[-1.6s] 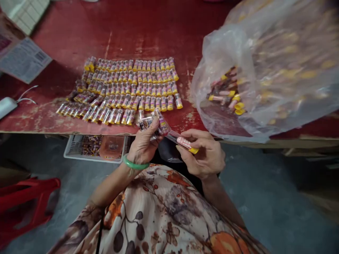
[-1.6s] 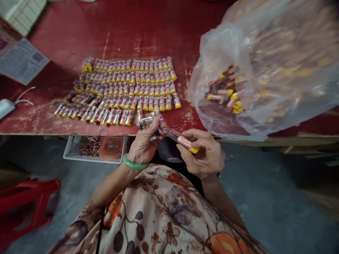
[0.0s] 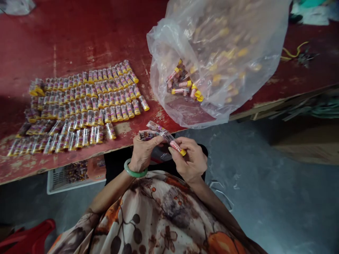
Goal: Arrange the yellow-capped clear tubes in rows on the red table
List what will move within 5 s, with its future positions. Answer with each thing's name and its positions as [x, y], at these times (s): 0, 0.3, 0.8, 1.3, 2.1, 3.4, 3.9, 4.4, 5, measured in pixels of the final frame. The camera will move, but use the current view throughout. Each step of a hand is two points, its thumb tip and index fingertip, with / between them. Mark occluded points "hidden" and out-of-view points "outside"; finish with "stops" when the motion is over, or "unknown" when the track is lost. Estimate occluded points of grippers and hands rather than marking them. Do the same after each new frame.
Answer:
yellow-capped clear tube: [175, 145] [176, 145] [180, 147] [178, 146] [180, 153] hidden [233, 157] [231, 153] [137, 139]
stack of printed plastic sleeves: [148, 135] [148, 132] [150, 132] [152, 138] [146, 136] hidden hidden [212, 150] [127, 143]
left hand: [165, 136]/[161, 139] [159, 127]/[158, 129] [161, 130]/[160, 131] [165, 138]/[163, 138] [160, 133]/[159, 135] unknown
right hand: [172, 149]/[178, 148] [174, 149]/[177, 149] [180, 151]/[185, 147] [167, 144]/[168, 146] [175, 154]/[179, 152] [227, 175]/[222, 162] [229, 169]/[228, 162] [237, 179]/[229, 170] [158, 159]/[155, 158]

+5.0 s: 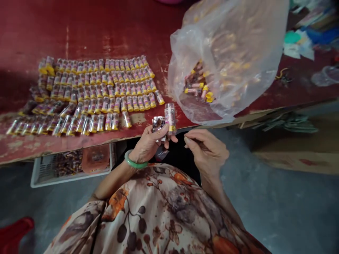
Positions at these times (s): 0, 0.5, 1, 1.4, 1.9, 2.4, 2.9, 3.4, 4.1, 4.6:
yellow-capped clear tube: [171, 119] [143, 124] [147, 124] [146, 123] [157, 127] [156, 124] [156, 122] [153, 120] [157, 125] [152, 126]
stack of printed plastic sleeves: [159, 123] [137, 129] [139, 128] [139, 127] [150, 128] [149, 126] [148, 126] [146, 124] [149, 126] [146, 127]
left hand: [169, 126]/[172, 135] [147, 132]/[150, 133] [145, 128]/[153, 132] [146, 127]/[153, 130] [158, 128]/[163, 130] [156, 125]/[163, 130] [157, 125]/[162, 131] [156, 124]/[161, 125] [159, 126]/[166, 129] [156, 125]/[162, 129]
right hand: [186, 140]/[185, 138] [156, 121]/[156, 109] [148, 119]/[148, 111] [153, 115]/[149, 112] [158, 119]/[158, 114] [160, 117]/[158, 113] [162, 117]/[161, 113] [160, 139]/[163, 125] [162, 136]/[158, 115] [159, 137]/[154, 116]

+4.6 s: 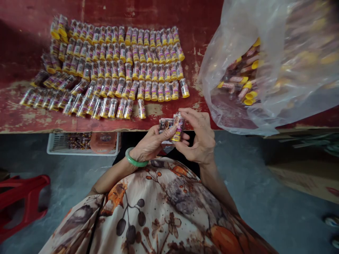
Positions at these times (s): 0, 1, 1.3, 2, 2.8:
yellow-capped clear tube: [178, 128] [176, 128] [167, 121] [147, 108] [147, 108]
stack of printed plastic sleeves: [166, 126] [164, 127] [152, 126] [130, 130] [134, 132]
left hand: [182, 128]/[186, 131] [179, 132]/[184, 129] [162, 125]/[167, 127] [139, 126]/[142, 128] [143, 130]/[146, 129]
right hand: [179, 139]/[182, 114] [180, 140]/[178, 118] [170, 131]/[169, 111] [152, 122]/[152, 102] [212, 87]/[207, 82]

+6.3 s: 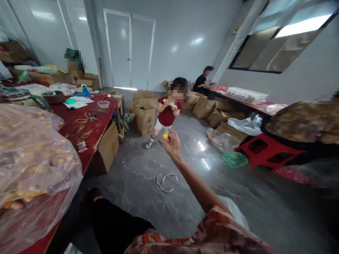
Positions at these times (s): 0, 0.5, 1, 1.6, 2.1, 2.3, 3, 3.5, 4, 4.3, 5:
yellow-capped clear tube: [166, 137] [171, 116] [146, 152] outside outside outside outside outside outside outside outside
stack of printed plastic sleeves: hidden hidden [62, 239] hidden hidden hidden outside hidden hidden hidden hidden
right hand: [162, 138]/[165, 139] [172, 119]/[171, 116] [143, 155]/[146, 155] outside outside outside outside unknown

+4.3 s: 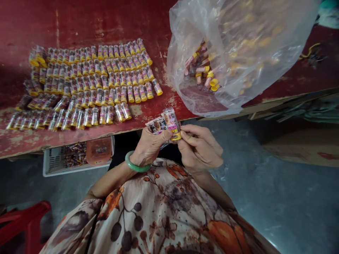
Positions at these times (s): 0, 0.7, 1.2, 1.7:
yellow-capped clear tube: [173, 126] [165, 122] [164, 119] [137, 112]
stack of printed plastic sleeves: [157, 126] [150, 124] [149, 123] [125, 118]
left hand: [173, 130]/[173, 125] [164, 127]/[165, 120] [164, 125]/[166, 121] [142, 123]/[139, 111]
right hand: [181, 135]/[178, 138] [173, 134]/[168, 133] [173, 135]/[169, 134] [135, 114]/[142, 100]

